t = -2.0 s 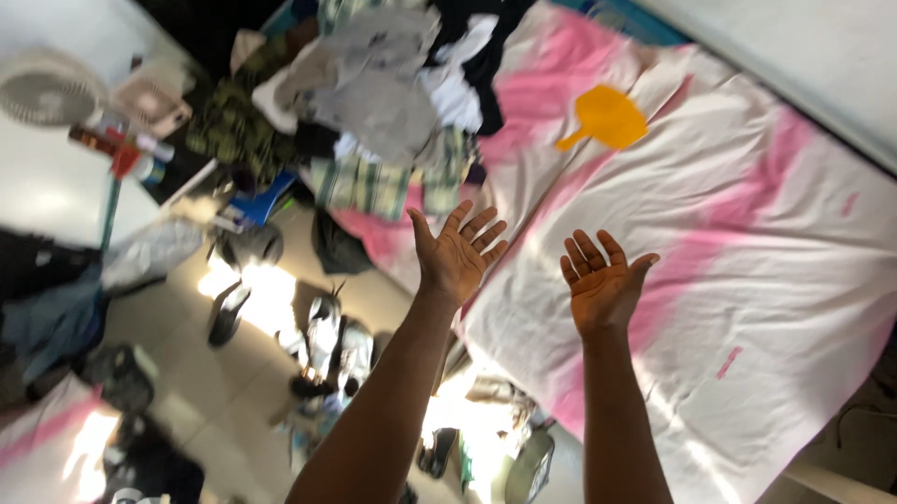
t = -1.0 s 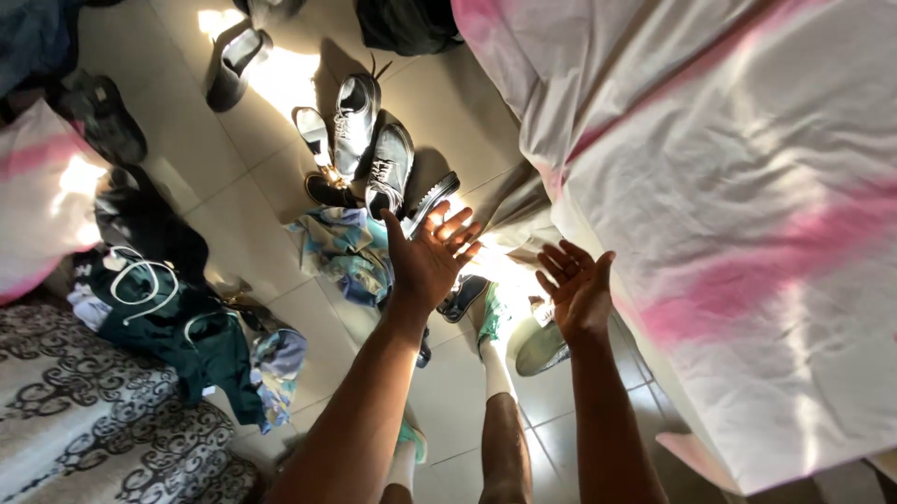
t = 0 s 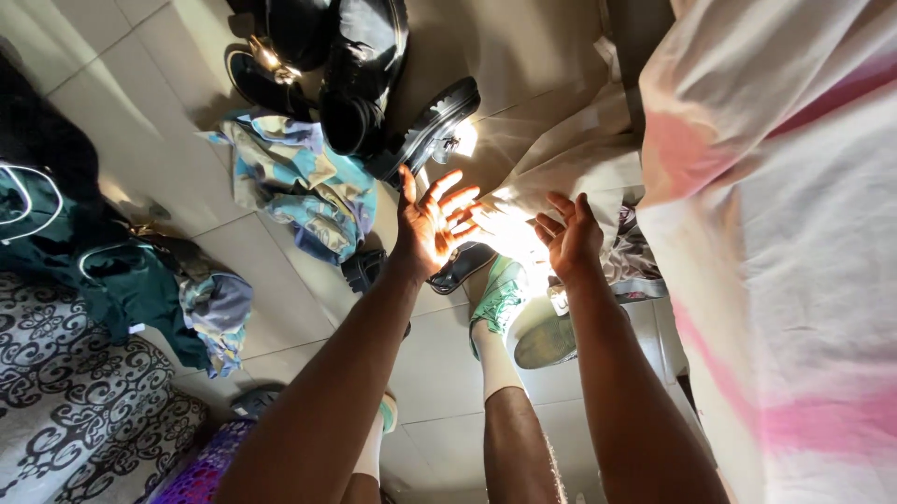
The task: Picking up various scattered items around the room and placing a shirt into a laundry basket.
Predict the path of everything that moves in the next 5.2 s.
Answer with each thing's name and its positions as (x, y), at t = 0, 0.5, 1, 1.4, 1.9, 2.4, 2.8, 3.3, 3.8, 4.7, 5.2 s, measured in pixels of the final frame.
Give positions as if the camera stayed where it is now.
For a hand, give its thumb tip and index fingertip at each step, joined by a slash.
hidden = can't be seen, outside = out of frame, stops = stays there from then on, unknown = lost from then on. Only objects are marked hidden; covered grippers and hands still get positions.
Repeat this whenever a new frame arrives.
cream T-shirt: (561, 175) (545, 258) (442, 270) hidden hidden hidden hidden hidden outside hidden hidden
left hand: (399, 173)/(460, 170) (425, 191)/(437, 184) (411, 356)/(410, 256) unknown
right hand: (585, 197)/(551, 193) (611, 260)/(570, 283) outside/(501, 497) unknown

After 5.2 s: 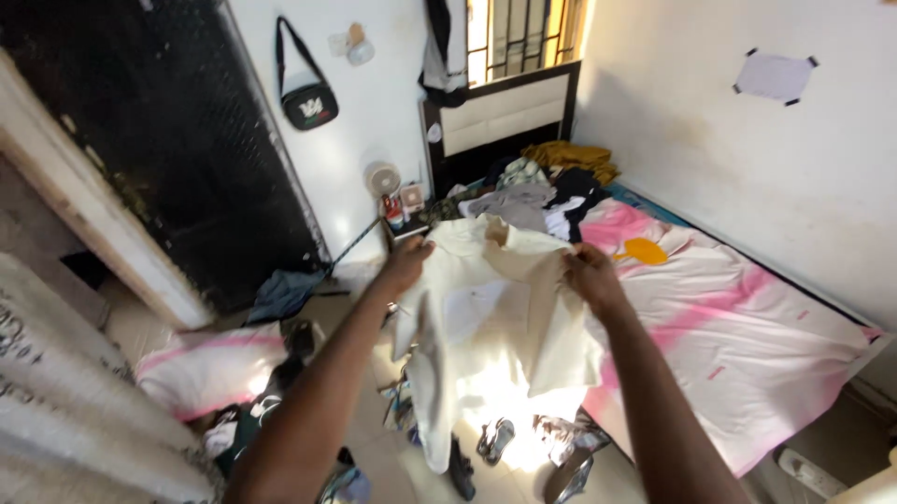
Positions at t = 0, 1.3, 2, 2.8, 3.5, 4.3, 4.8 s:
cream T-shirt: (493, 322) (298, 407) outside outside outside outside outside
left hand: (432, 244)/(432, 248) (327, 451)/(292, 439) outside outside outside outside outside
right hand: (563, 254)/(565, 262) (293, 385)/(275, 379) (264, 486)/outside outside outside outside outside

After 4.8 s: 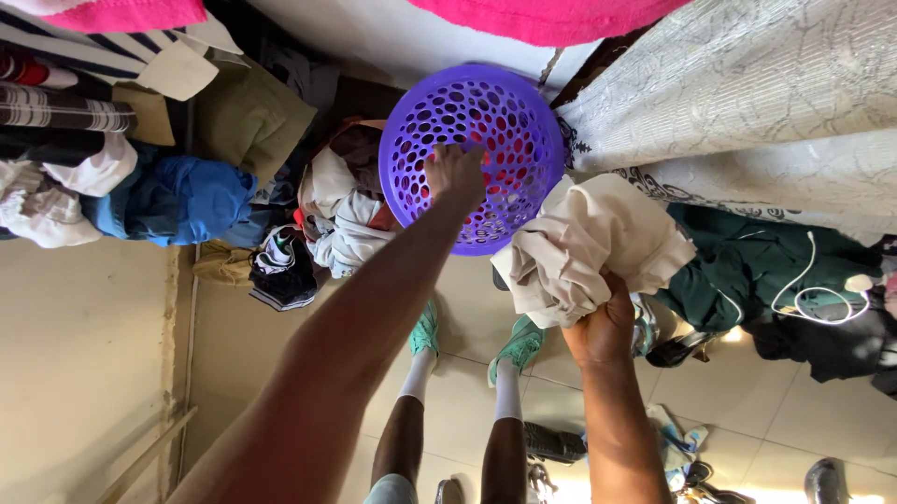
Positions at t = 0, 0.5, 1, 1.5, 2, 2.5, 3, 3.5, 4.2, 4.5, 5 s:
cream T-shirt: (589, 249) (560, 238) (494, 174) (470, 162) hidden hidden hidden hidden hidden hidden hidden
purple perforated basket lid: (471, 158) (372, 184) (316, 226) (347, 222) (428, 180) (478, 164) (475, 160) (480, 170) stops
left hand: (470, 177)/(481, 158) (370, 215)/(359, 196) (301, 261)/(287, 245) (334, 256)/(326, 236) (421, 200)/(419, 175) (469, 192)/(492, 163) (461, 196)/(485, 148) (434, 174)/(430, 161) (156, 158)/(293, 126) outside/(210, 122) unknown
right hand: (606, 268)/(586, 251) (598, 263)/(566, 233) (511, 177)/(508, 167) (545, 185)/(537, 184) (623, 179)/(567, 164) (656, 200)/(596, 184) (667, 213)/(604, 194) (672, 216)/(596, 187) (770, 277)/(621, 187) outside/(827, 318) outside

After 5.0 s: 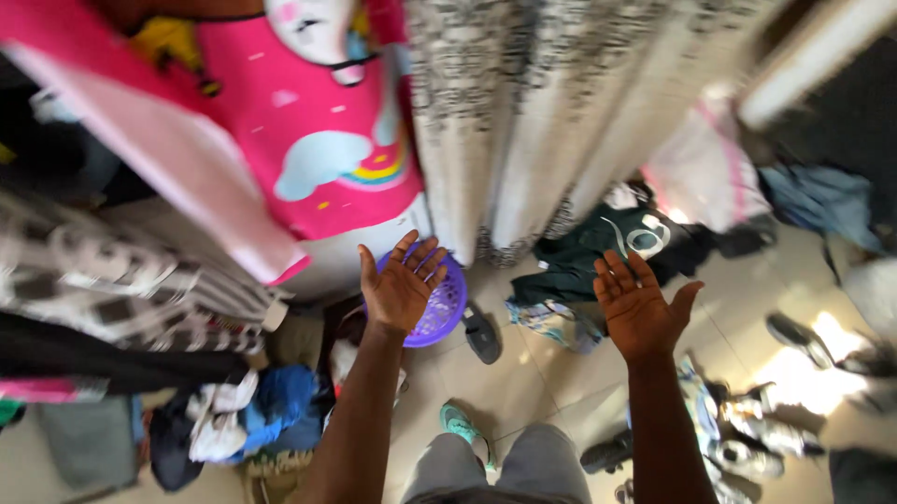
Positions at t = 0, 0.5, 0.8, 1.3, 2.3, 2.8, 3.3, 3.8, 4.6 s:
left hand: (359, 248)/(416, 234) (517, 249)/(573, 261) (572, 271)/(629, 286) (678, 290)/(725, 321) (764, 194)/(801, 246) (819, 209)/(840, 259) (808, 292)/(815, 334) (761, 324)/(756, 357) (708, 333)/(698, 358)
right hand: (703, 284)/(630, 255) outside/(828, 413) outside outside outside outside outside/(839, 463) (786, 455)/(752, 426) (685, 405)/(667, 407)

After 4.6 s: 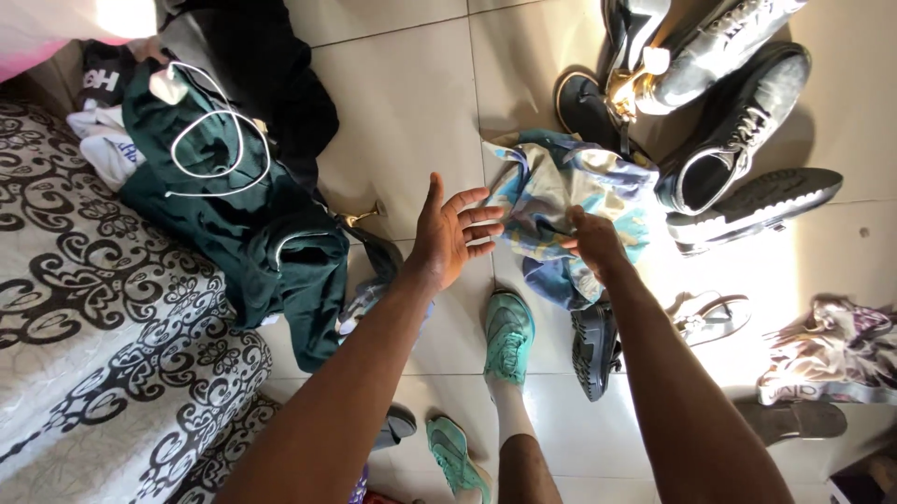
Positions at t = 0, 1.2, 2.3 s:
blue and cream patterned cloth: (568, 207) (441, 436) outside
left hand: (431, 176)/(490, 192) outside/(316, 464) outside
right hand: (577, 206)/(568, 218) outside outside

